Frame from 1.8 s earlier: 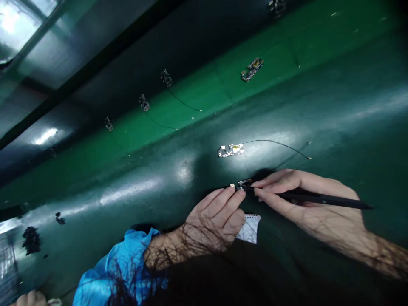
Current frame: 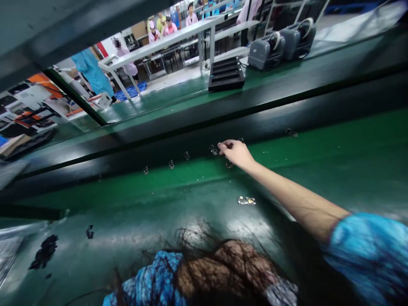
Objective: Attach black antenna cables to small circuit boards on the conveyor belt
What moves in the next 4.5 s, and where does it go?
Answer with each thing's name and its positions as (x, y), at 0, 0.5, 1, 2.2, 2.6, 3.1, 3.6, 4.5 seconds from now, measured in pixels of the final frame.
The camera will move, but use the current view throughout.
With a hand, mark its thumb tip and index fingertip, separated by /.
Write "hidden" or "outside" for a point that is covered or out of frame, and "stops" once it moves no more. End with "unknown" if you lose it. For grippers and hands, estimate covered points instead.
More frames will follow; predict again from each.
black tweezers: (229, 146) (234, 161) (275, 228) (348, 279) (353, 282) (338, 251) (339, 256) (342, 260)
white sticker sheet: hidden hidden (269, 275) (291, 287) (293, 289) (292, 292) (293, 295) (294, 296)
small circuit board with antenna cable: (214, 150) (204, 153) stops
small circuit board with antenna cable: (230, 164) (228, 166) (254, 225) (277, 247) (277, 247) (277, 244) (278, 240) (278, 231)
right hand: (214, 150)/(218, 151) (222, 167)/(225, 163) (255, 215)/(253, 217) (306, 261)/(319, 289) (303, 265)/(324, 288) (285, 237)/(306, 254) (284, 241)/(304, 257) (288, 246)/(306, 259)

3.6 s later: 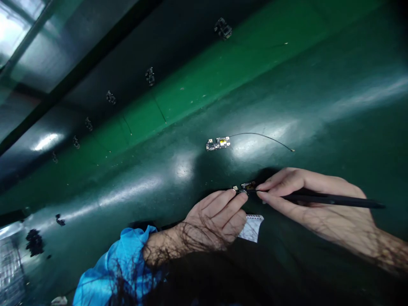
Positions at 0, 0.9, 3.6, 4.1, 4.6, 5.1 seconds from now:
black tweezers: (317, 198) (317, 200) (267, 207) (314, 227) (313, 232) (313, 228)
white sticker sheet: (252, 228) (253, 229) (237, 206) (241, 204) (243, 212) (243, 212)
small circuit board with antenna cable: (244, 187) (244, 186) (178, 50) stops
left hand: (237, 220)/(243, 216) (237, 220)/(241, 215) (233, 196)/(233, 187) (237, 199)/(238, 190) (233, 201)/(242, 199) (235, 201)/(242, 197)
right hand: (251, 190)/(271, 202) (255, 191)/(272, 203) (233, 197)/(224, 194) (278, 225)/(263, 212) (253, 215)/(261, 232) (256, 215)/(269, 230)

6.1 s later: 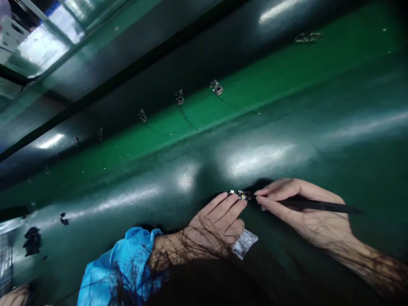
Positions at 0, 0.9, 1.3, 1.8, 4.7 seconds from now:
black tweezers: (309, 204) (300, 209) (301, 210) (298, 209) (367, 259)
white sticker sheet: (245, 243) (249, 249) (246, 242) (246, 241) (264, 237)
small circuit board with antenna cable: (240, 195) (238, 193) (238, 190) (239, 191) (156, 110)
left hand: (232, 226)/(235, 222) (237, 231)/(240, 228) (233, 224)/(240, 221) (236, 225)/(238, 219) (260, 230)/(256, 224)
right hand: (253, 195)/(267, 203) (251, 199)/(259, 208) (249, 198)/(258, 209) (249, 199)/(257, 209) (310, 242)/(303, 245)

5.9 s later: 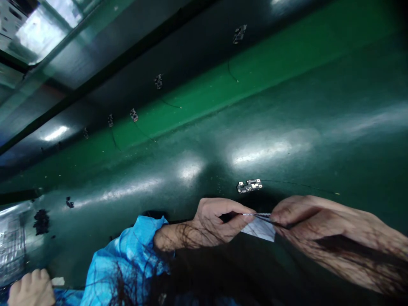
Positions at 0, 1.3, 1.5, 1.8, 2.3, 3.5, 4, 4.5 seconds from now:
black tweezers: (331, 241) (321, 195) (322, 195) (322, 196) (323, 198) hidden (290, 107) (292, 201)
white sticker sheet: (259, 227) (253, 232) (253, 231) (254, 232) (255, 231) hidden hidden (245, 200)
small circuit board with antenna cable: (249, 185) (250, 184) (251, 182) (251, 182) (251, 180) (204, 69) (180, 52) (180, 52)
left hand: (255, 218)/(257, 218) (238, 220)/(246, 219) (240, 217)/(247, 219) (242, 219)/(246, 217) (238, 218)/(249, 215) unknown
right hand: (299, 228)/(292, 246) (262, 187)/(279, 199) (262, 187)/(278, 198) (263, 186)/(277, 198) (263, 189)/(276, 199) (202, 73)/(210, 72) (255, 103)/(256, 103) (246, 188)/(240, 183)

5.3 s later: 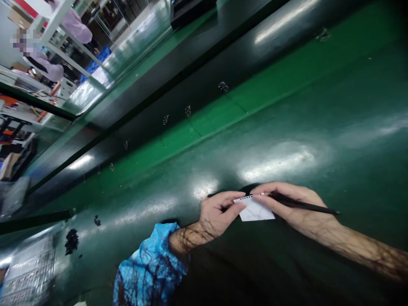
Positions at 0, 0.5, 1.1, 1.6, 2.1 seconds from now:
black tweezers: (300, 205) (303, 211) (308, 218) (309, 218) (300, 179)
white sticker sheet: (255, 208) (257, 213) stops
left hand: (247, 205)/(245, 198) (248, 205)/(255, 205) stops

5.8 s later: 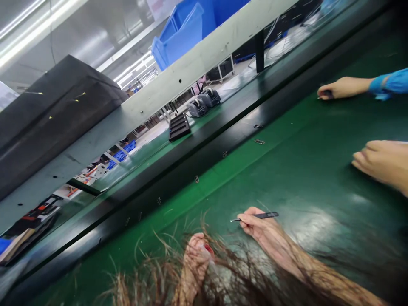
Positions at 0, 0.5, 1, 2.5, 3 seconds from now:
black tweezers: (256, 217) (267, 205) (291, 193) (276, 234) (276, 259)
small circuit board with antenna cable: (259, 141) (259, 141) (258, 144) hidden (235, 257)
right hand: (236, 215)/(248, 218) (246, 200)/(257, 204) (263, 186)/(275, 193) (249, 238)/(270, 245) (248, 262)/(262, 271)

